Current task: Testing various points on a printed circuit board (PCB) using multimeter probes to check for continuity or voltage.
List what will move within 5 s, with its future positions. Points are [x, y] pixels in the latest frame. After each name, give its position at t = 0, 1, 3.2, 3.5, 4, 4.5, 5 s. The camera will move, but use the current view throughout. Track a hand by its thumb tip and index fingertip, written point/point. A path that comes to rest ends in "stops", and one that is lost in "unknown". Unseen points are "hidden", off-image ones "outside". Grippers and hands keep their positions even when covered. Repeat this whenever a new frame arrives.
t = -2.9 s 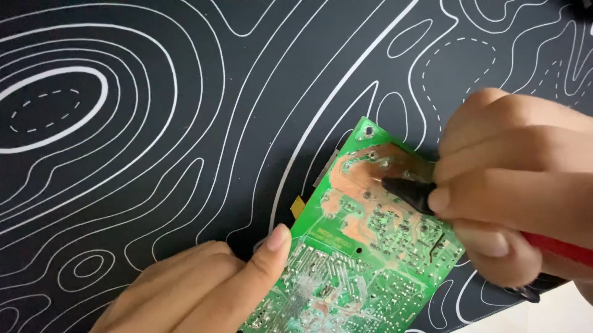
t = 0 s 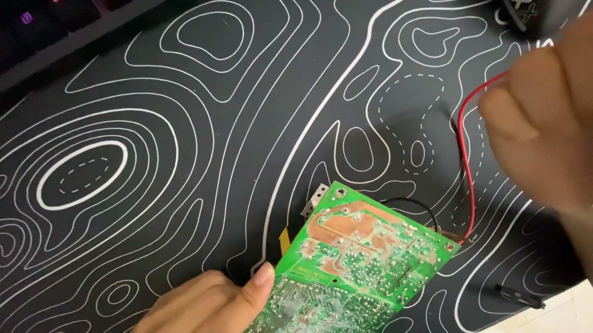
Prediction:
green printed circuit board: [338, 277] [324, 277] [287, 275] [284, 274] [283, 271] [284, 270] [292, 270]
red multimeter probe: hidden [473, 158] hidden [439, 180] [442, 172] [440, 171] [477, 95]
left hand: [241, 307]/[265, 266] outside/[267, 246] outside/[211, 213] outside/[212, 211] outside/[207, 212] outside/[210, 211] outside/[218, 214]
right hand: outside [476, 153]/[413, 158] unknown

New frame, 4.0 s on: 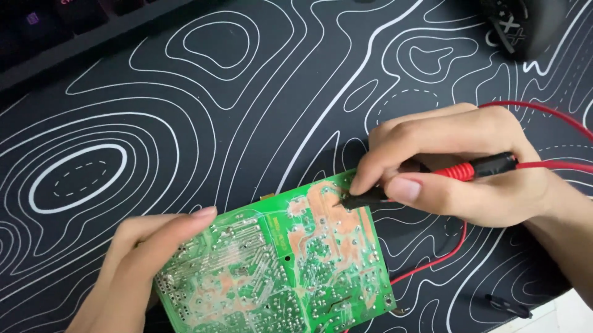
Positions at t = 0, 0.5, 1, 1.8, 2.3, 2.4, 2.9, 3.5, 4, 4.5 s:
green printed circuit board: [283, 273] [283, 272] [290, 273] [301, 282] [291, 270] [291, 272] [282, 250] [285, 295] [289, 284] [288, 290]
red multimeter probe: [437, 178] [436, 177] [469, 108] [474, 122] [471, 126] [472, 131] [476, 138] [460, 132] [455, 144] [456, 147]
left hand: outside/[208, 214] outside/[211, 213] outside/[218, 217] outside/[224, 249] outside/[224, 212] outside/[223, 211] outside/[196, 195] outside/[188, 217] outside/[194, 209] outside/[195, 219]
right hand: [389, 185]/[359, 190] [388, 183]/[358, 188] [467, 93]/[426, 112] [468, 99]/[436, 139] [464, 108]/[425, 143] [465, 114]/[425, 151] [454, 117]/[415, 150] [447, 108]/[407, 134] [442, 116]/[410, 150] [445, 114]/[426, 165]

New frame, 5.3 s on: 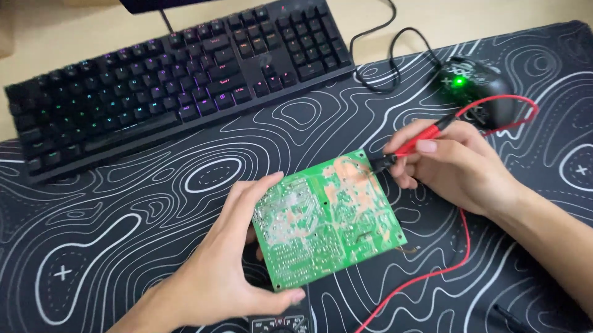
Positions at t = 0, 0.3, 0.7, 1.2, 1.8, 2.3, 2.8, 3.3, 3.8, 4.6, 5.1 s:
green printed circuit board: [326, 220] [325, 219] [322, 210] [323, 211] [322, 212] [322, 212] [322, 216] [325, 229] [329, 237] [330, 243] [331, 242]
red multimeter probe: [411, 145] [409, 147] [405, 194] [401, 203] [395, 212] [394, 205] [401, 194] [394, 188] [380, 183] [371, 187] [395, 177]
left hand: [300, 299]/[283, 175] [304, 289]/[284, 175] [285, 247]/[286, 185] [297, 246]/[285, 185] [293, 249]/[286, 187] [293, 251]/[286, 187] [287, 256]/[289, 190] [302, 286]/[298, 191] [308, 307]/[297, 190] [304, 298]/[293, 193] [313, 312]/[294, 193]
right hand: [416, 146]/[391, 155] [424, 137]/[387, 154] [416, 202]/[395, 187] [406, 214]/[386, 202] [398, 215]/[379, 206] [398, 213]/[379, 203] [405, 197]/[387, 189] [392, 186]/[394, 193] [377, 180]/[367, 187] [368, 181]/[363, 201] [392, 173]/[382, 181]

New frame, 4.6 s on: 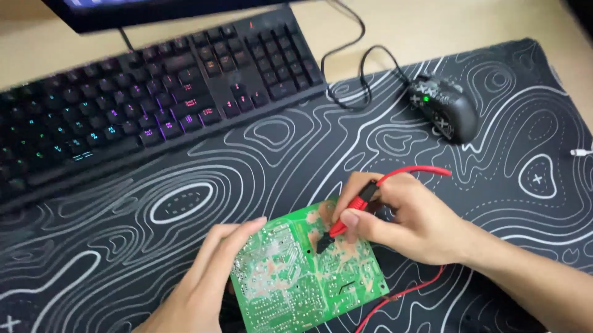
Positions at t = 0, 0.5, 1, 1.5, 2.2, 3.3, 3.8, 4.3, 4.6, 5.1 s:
red multimeter probe: [347, 217] [370, 202] [377, 219] [378, 230] [374, 221] [366, 236] stops
right hand: [343, 213]/[339, 231] [368, 199]/[358, 205] [380, 220]/[367, 210] [382, 227]/[366, 220] [377, 221]/[362, 215] [371, 234]/[358, 227] [373, 234]/[360, 227] [374, 236]/[361, 230] [374, 234]/[361, 229] [374, 239]/[362, 231]

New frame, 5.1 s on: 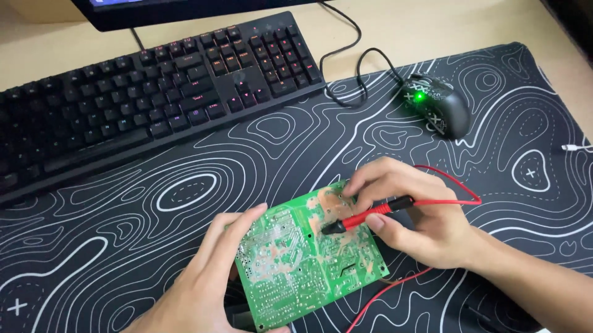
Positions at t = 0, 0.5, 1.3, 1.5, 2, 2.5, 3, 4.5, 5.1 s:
red multimeter probe: [365, 216] [367, 215] [373, 261] [377, 261] [373, 250] [401, 222] [401, 224] [394, 224] [389, 217]
left hand: outside/[269, 206] outside/[269, 204] outside/[266, 202] outside/[267, 202] outside/[269, 206] outside/[274, 210] outside/[276, 218] outside/[274, 211] outside/[277, 208]
right hand: [369, 215]/[357, 211] [370, 216]/[359, 210] [365, 265]/[347, 256] [360, 266]/[342, 254] [366, 247]/[346, 240] [391, 222]/[374, 213] [378, 217]/[372, 220] [368, 218]/[354, 198] [364, 212]/[345, 197]

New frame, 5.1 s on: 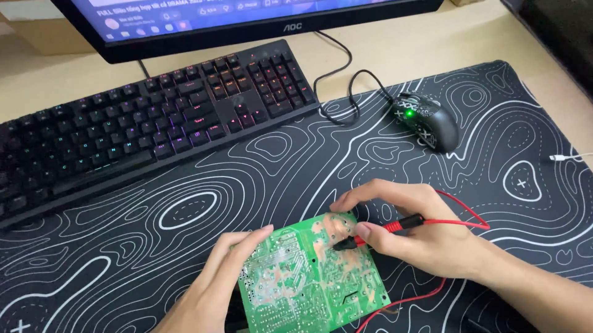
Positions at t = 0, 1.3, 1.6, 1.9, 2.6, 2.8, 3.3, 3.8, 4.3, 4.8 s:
green printed circuit board: [312, 279] [310, 260] [308, 251] [313, 253] [320, 260] [318, 259] [313, 257] [312, 253] stops
red multimeter probe: [380, 230] [398, 234] [392, 232] [392, 241] [416, 246] [407, 253] [393, 240] [389, 231] stops
left hand: outside/[274, 224] [282, 285]/[278, 234] [279, 269]/[280, 235] [267, 263]/[281, 242] [265, 272]/[280, 249] [271, 271]/[281, 245] [262, 262]/[281, 241] [269, 257]/[279, 241] [274, 260]/[280, 241] [268, 257]/[279, 242]
right hand: [355, 227]/[338, 213] [385, 229]/[357, 218] [380, 226]/[352, 211] [393, 218]/[377, 206] [406, 253]/[411, 244] [386, 254]/[387, 267] [372, 244]/[368, 245] [367, 230]/[369, 248] [370, 241]/[367, 251] [372, 233]/[369, 245]

